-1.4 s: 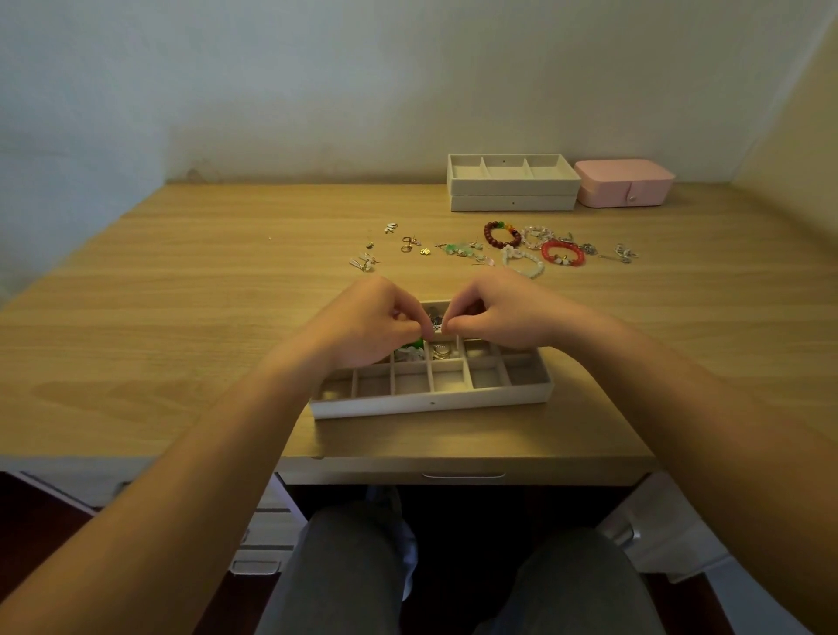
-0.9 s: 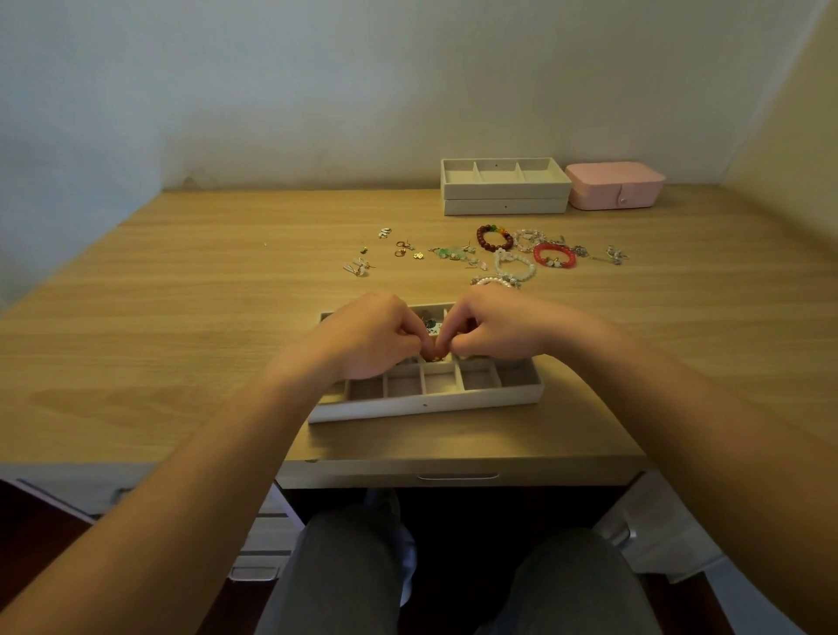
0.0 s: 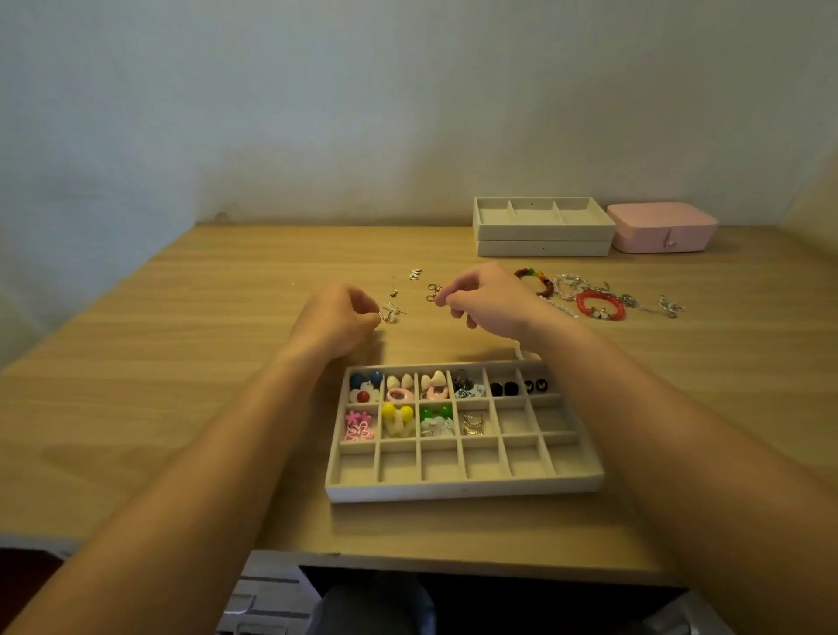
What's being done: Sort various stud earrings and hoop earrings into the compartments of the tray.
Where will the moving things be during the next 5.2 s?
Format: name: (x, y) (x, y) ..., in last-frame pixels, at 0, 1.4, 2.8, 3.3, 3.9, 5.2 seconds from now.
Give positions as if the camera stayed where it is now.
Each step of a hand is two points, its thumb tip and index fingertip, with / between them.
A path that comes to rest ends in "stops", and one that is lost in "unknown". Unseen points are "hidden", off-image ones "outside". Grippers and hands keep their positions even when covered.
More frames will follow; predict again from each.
white dangling earring: (392, 312) (433, 293) (453, 286) (455, 292) (430, 297) (438, 290)
white dangling earring: (388, 317) (424, 314) (433, 299) (435, 306) (434, 320) (443, 311)
left hand: (378, 316)/(379, 308) (429, 305)/(433, 291) (427, 306)/(432, 299) (424, 307)/(434, 297) (420, 298)/(430, 288) (431, 308)/(431, 292)
right hand: (451, 294)/(433, 303) (441, 289)/(437, 288) (462, 276)/(454, 283) (463, 267)/(453, 272) (433, 321)/(430, 300) (444, 300)/(440, 288)

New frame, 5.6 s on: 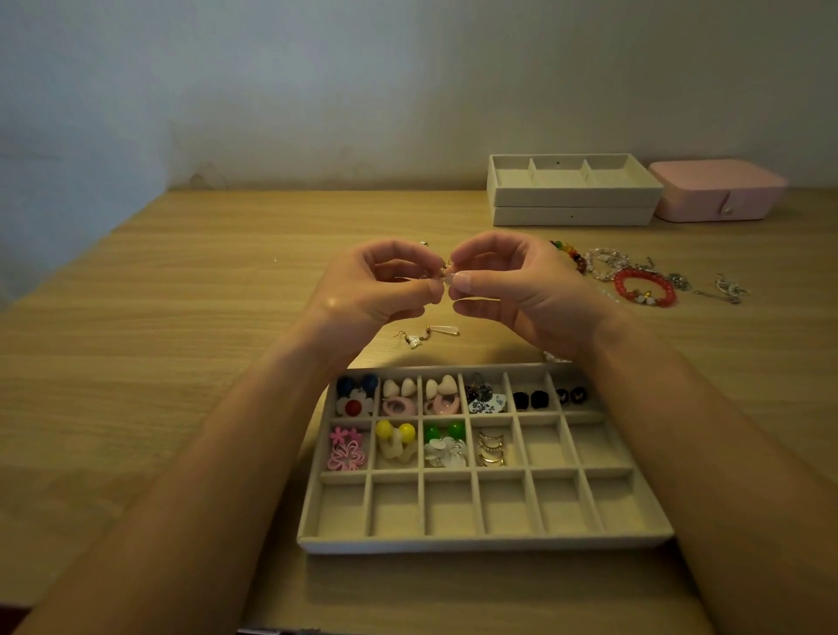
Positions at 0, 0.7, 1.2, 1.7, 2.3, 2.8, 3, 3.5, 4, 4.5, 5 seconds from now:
white dangling earring: (446, 278) (448, 266) (487, 274) (553, 393) (552, 434) (551, 442) (552, 442) (561, 447) (553, 445) stops
left hand: (441, 293)/(439, 269) (426, 272)/(426, 255) (471, 319)/(468, 299) (508, 415)/(541, 408) (537, 448)/(557, 397) (535, 447)/(554, 404) (521, 447)/(552, 407) (515, 437)/(556, 415) (504, 435)/(552, 416) (439, 342)/(453, 336) (435, 344)/(430, 324)
right hand: (455, 285)/(451, 264) (471, 274)/(468, 255) (510, 239)/(508, 218) (567, 383)/(551, 363) (556, 421)/(540, 406) (565, 429)/(555, 424) (572, 413)/(557, 419) (580, 408)/(546, 433) (572, 418)/(535, 443) (532, 341)/(503, 359) (445, 335)/(431, 318)

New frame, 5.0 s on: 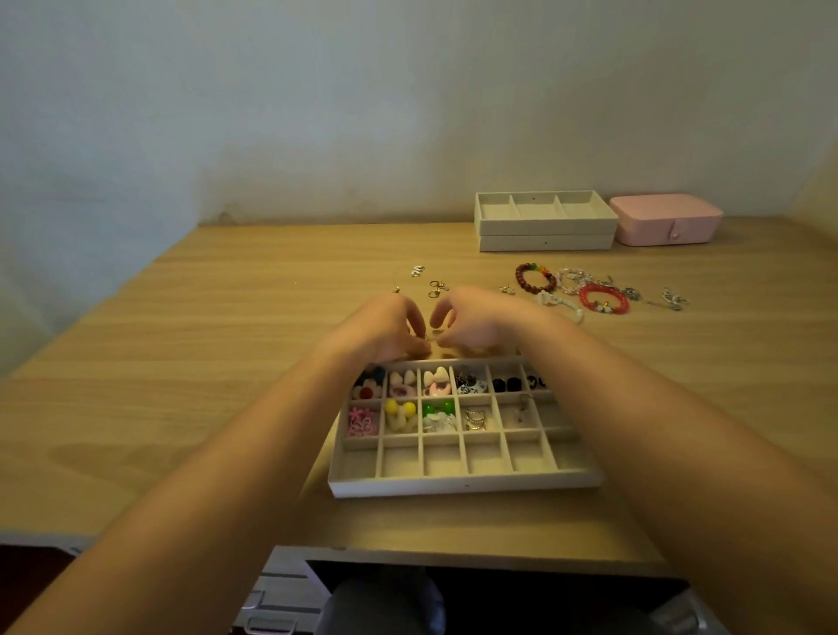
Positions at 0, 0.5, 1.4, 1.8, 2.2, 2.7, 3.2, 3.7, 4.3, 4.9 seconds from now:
white dangling earring: (429, 339) (427, 319) (499, 311) (513, 325) (515, 346) (516, 386) (521, 404) (519, 405) (518, 406) (514, 400)
left hand: (431, 346)/(426, 331) (429, 321)/(426, 316) (463, 305)/(460, 292) (472, 293)/(470, 276) (478, 316)/(485, 308) (489, 349)/(497, 350) (502, 376)/(510, 376) (506, 384)/(510, 369) (510, 387)/(512, 373) (513, 394)/(507, 376)
right hand: (438, 339)/(427, 326) (430, 315)/(427, 318) (529, 305)/(518, 296) (526, 339)/(515, 332) (531, 344)/(521, 346) (532, 384)/(525, 385) (516, 406)/(510, 408) (518, 400)/(507, 403) (518, 406)/(504, 408) (525, 393)/(497, 396)

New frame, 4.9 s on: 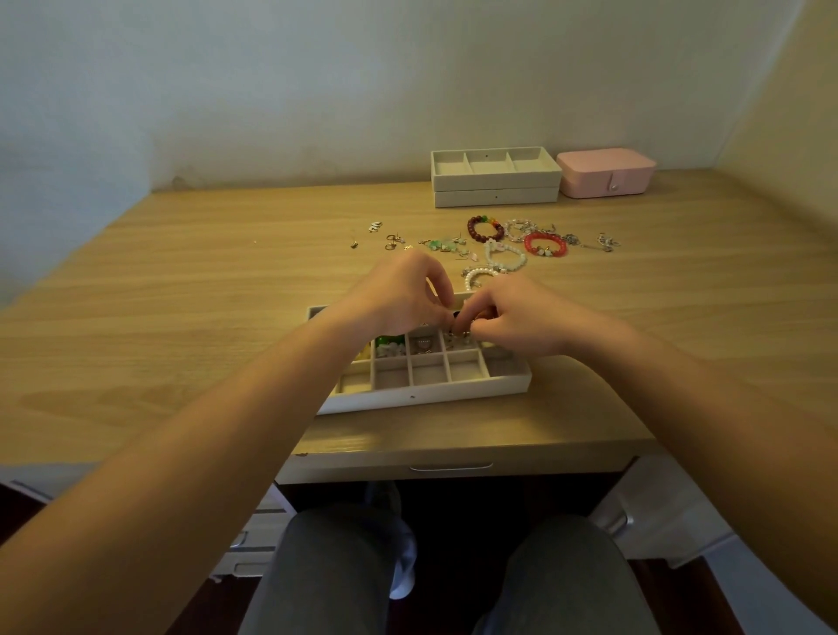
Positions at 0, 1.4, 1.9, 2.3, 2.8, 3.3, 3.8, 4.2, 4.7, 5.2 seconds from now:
cream compartment tray: (412, 352) (412, 352) (412, 352) (412, 352) (412, 352) (412, 352) (412, 352) (385, 348) (370, 322) (370, 322)
white dangling earring: (453, 323) (451, 321) (453, 321) (468, 318) (457, 332) (459, 338) (428, 328) stops
left hand: (456, 323)/(450, 307) (450, 318)/(445, 306) (443, 316)/(444, 306) (450, 317)/(461, 301) (431, 310)/(455, 315) (440, 319)/(460, 333) (399, 307)/(399, 286) (345, 310)/(321, 292) (334, 270)/(316, 252) (354, 223)/(365, 225)
right hand: (466, 322)/(443, 327) (447, 325)/(446, 330) (457, 325)/(457, 329) (476, 307)/(466, 308) (478, 312)/(456, 320) (475, 320)/(454, 332) (498, 299)/(498, 294) (492, 314)/(489, 329) (445, 247)/(446, 257) (395, 232)/(387, 229)

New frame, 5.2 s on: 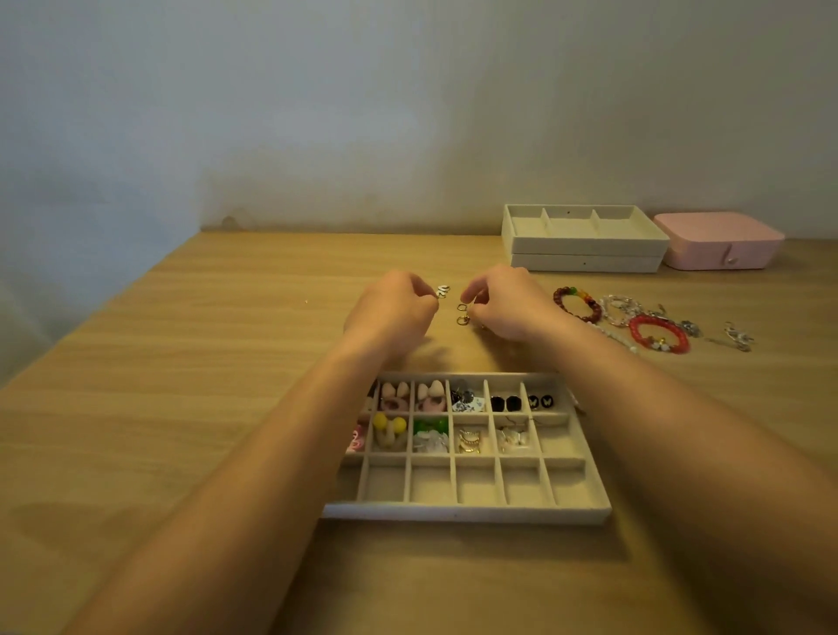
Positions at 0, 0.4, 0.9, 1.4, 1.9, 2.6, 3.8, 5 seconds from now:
small hoop earring with black charm: (463, 319) (462, 312) (512, 324) (510, 319) (508, 330) (520, 331) (584, 375) (574, 387)
left hand: (428, 298)/(439, 298) (433, 291)/(438, 292) (508, 330)/(510, 319) (496, 315)/(504, 323) (499, 329)/(505, 334) (520, 334)/(519, 343) (581, 377)/(584, 379) (564, 390)/(574, 381)
right hand: (471, 305)/(460, 300) (462, 303)/(458, 307) (510, 316)/(499, 320) (514, 324)/(506, 304) (511, 335)/(505, 325) (523, 332)/(518, 325) (578, 368)/(570, 356) (570, 381)/(564, 372)

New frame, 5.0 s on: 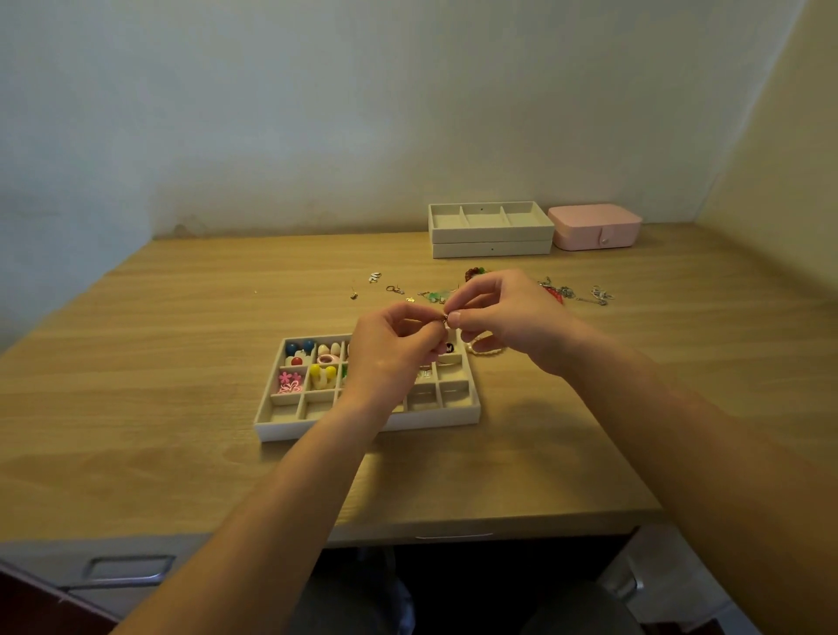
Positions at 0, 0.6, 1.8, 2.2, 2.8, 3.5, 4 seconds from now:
small hoop earring with black charm: (446, 321) (446, 333) (447, 347) (437, 350) (445, 371) stops
left hand: (442, 325)/(447, 318) (431, 337)/(437, 332) (448, 345)/(449, 336) (431, 340)/(434, 343) (414, 333)/(416, 330) (421, 334)/(425, 332) (419, 349)/(441, 350)
right hand: (448, 320)/(443, 314) (450, 330)/(445, 325) (447, 339)/(438, 335) (444, 349)/(435, 350) (444, 363)/(431, 365) (442, 363)/(433, 368) (455, 344)/(437, 349)

